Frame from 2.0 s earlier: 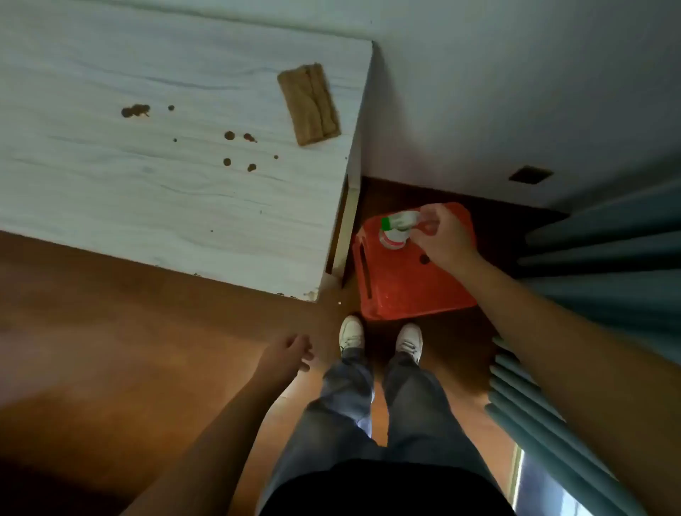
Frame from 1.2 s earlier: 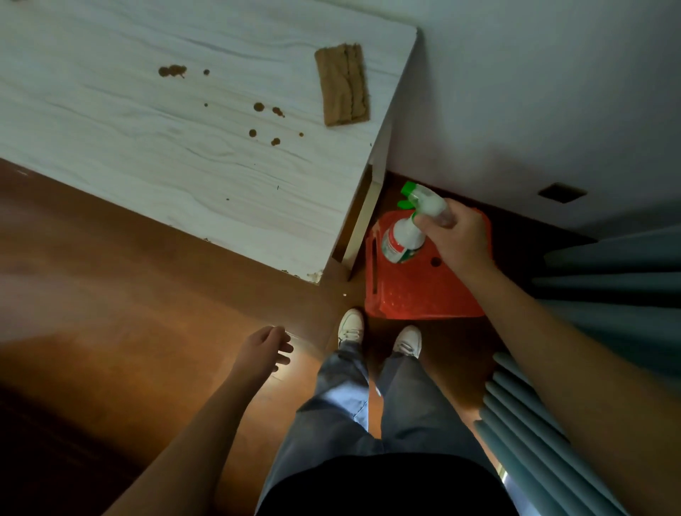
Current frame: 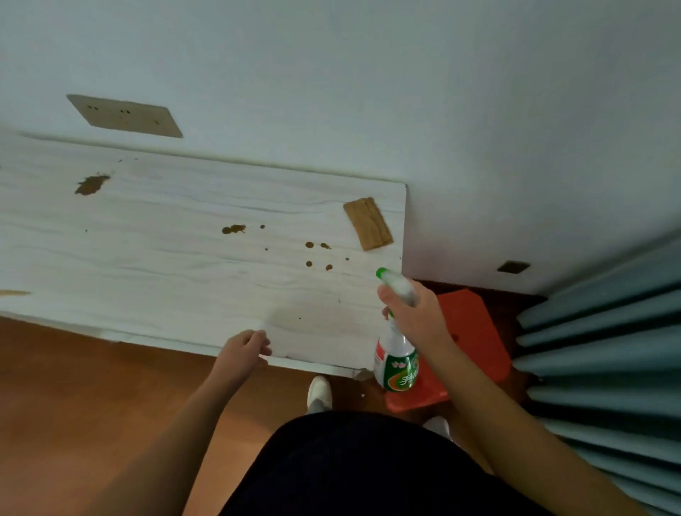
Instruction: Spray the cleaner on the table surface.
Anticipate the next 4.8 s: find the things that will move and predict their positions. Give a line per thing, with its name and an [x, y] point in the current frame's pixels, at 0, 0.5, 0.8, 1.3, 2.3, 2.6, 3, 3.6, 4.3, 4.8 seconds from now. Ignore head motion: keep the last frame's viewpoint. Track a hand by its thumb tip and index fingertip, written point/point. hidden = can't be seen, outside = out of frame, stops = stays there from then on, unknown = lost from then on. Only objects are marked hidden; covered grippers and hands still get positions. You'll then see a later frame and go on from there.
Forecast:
white spray bottle with green nozzle: [397, 340] [388, 306] [392, 291] [391, 275] [414, 266] [423, 261] [416, 259] [422, 278] [403, 258] [414, 275]
left hand: [261, 333]/[271, 346] [257, 304]/[263, 320] [259, 284]/[263, 299] [254, 283]/[259, 298] [286, 292]/[293, 305] [290, 297]/[299, 308] [275, 303]/[283, 314] [273, 299]/[281, 310] [269, 292]/[277, 304] [275, 294]/[282, 307]
right hand: [379, 287]/[381, 285] [360, 241]/[367, 248] [366, 218]/[367, 236] [373, 204]/[374, 224] [393, 209]/[397, 222] [394, 201]/[401, 219] [385, 199]/[393, 215] [391, 215]/[396, 230] [374, 198]/[381, 215] [379, 215]/[386, 227]

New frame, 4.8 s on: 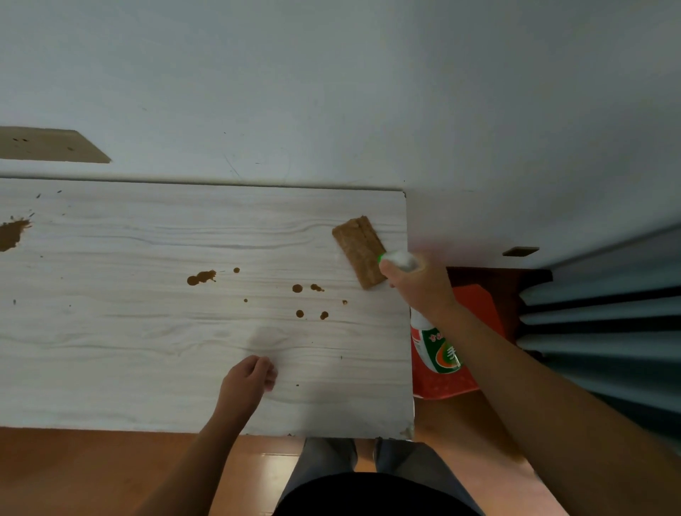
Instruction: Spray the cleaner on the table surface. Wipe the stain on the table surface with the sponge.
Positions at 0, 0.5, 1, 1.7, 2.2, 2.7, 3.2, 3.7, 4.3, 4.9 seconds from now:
white spray bottle with green nozzle: [428, 323] [416, 349] [402, 328] [341, 257] [236, 189] stops
left hand: [264, 361]/[275, 377] [265, 363]/[274, 379] [269, 371]/[276, 383] [239, 345]/[248, 355] [219, 341]/[225, 353] [219, 346]/[226, 354] [228, 370]/[237, 378] [256, 343]/[249, 340] [265, 344]/[262, 325] [264, 344]/[262, 324]
right hand: [381, 261]/[390, 273] [378, 297]/[392, 296] [383, 302]/[390, 287] [323, 232]/[331, 212] [220, 174]/[224, 155] [256, 217]/[260, 220] [364, 359]/[358, 360] [374, 286]/[377, 276] [363, 257]/[379, 252] [353, 253]/[359, 243]

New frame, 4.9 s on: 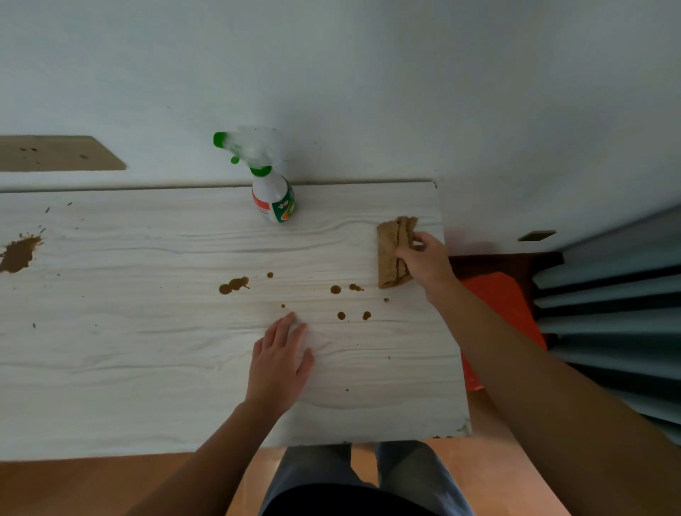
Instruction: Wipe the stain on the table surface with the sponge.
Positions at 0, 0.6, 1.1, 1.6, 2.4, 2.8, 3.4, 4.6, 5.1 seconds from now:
brown rectangular sponge cloth: [396, 252] [357, 254] [353, 250] [353, 247] [326, 234] [358, 203] [414, 207] [413, 228] [426, 246]
right hand: [395, 249]/[400, 237] [379, 280]/[372, 270] [355, 273]/[351, 247] [359, 267]/[350, 243] [337, 249]/[321, 231] [370, 217]/[355, 198] [418, 223]/[409, 199] [403, 240]/[400, 216] [423, 260]/[415, 235]

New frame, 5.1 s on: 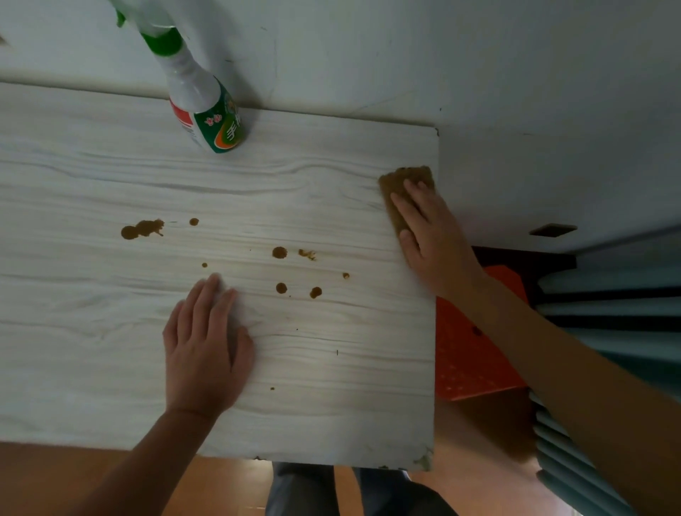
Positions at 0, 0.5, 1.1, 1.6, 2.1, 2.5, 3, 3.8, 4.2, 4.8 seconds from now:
brown rectangular sponge cloth: [411, 207] [404, 232] [411, 282] [430, 160] [425, 307] [417, 404] [342, 407] [304, 263] [334, 291] [316, 316]
left hand: [240, 329]/[225, 294] [241, 328]/[224, 292] [240, 328]/[225, 293] [240, 329]/[224, 294] [240, 329]/[225, 291] [239, 330]/[227, 292] [196, 350]/[200, 309] [210, 343]/[202, 304] stops
right hand: [405, 228]/[400, 193] [399, 252]/[392, 217] [404, 308]/[397, 268] [417, 173]/[420, 144] [414, 330]/[415, 288] [401, 426]/[406, 378] [319, 427]/[332, 376] [288, 285]/[291, 246] [327, 303]/[325, 265] [318, 339]/[303, 303]

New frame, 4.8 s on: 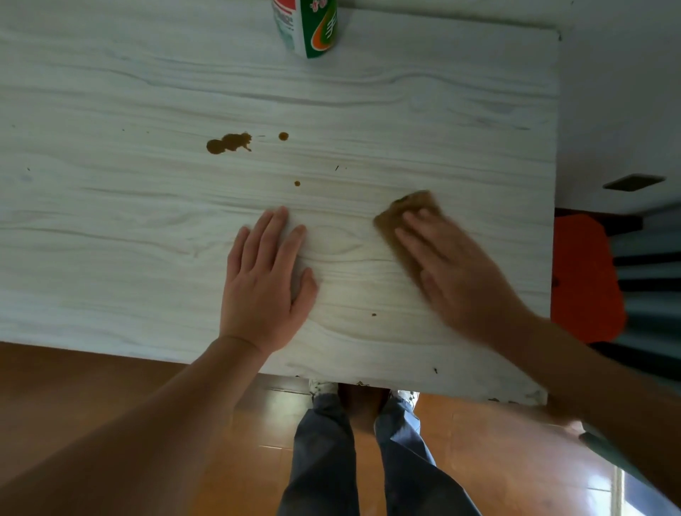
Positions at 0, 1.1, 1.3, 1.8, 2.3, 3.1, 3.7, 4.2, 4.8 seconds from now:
brown rectangular sponge cloth: [420, 240] [420, 213] [420, 212] [394, 220] [361, 219] [402, 243] [366, 309] [431, 363] [461, 272]
right hand: [423, 265]/[405, 227] [410, 239]/[411, 195] [420, 244]/[409, 198] [392, 249]/[386, 203] [355, 251]/[355, 202] [397, 272]/[398, 224] [355, 337]/[361, 286] [409, 383]/[434, 339] [439, 289]/[466, 250]

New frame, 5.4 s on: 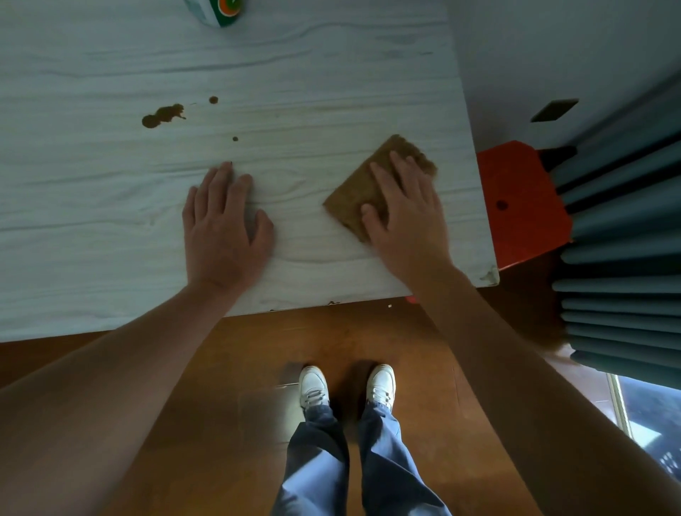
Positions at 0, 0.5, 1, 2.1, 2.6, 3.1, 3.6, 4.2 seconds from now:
white spray bottle with green nozzle: [215, 10] [215, 10] [215, 10] [215, 10] [215, 10] [215, 10] [215, 10] outside
brown rectangular sponge cloth: [380, 189] [418, 272] [326, 185] [174, 137] [162, 91] [248, 95] [162, 126] [162, 126]
left hand: [257, 211]/[242, 178] [257, 210]/[242, 177] [258, 212]/[241, 177] [113, 191]/[95, 158] [115, 193]/[98, 160] stops
right hand: [364, 204]/[378, 163] [404, 301]/[406, 253] [311, 204]/[317, 161] [164, 160]/[165, 121] [148, 108]/[151, 74] [229, 106]/[240, 75] [186, 106]/[190, 72] outside

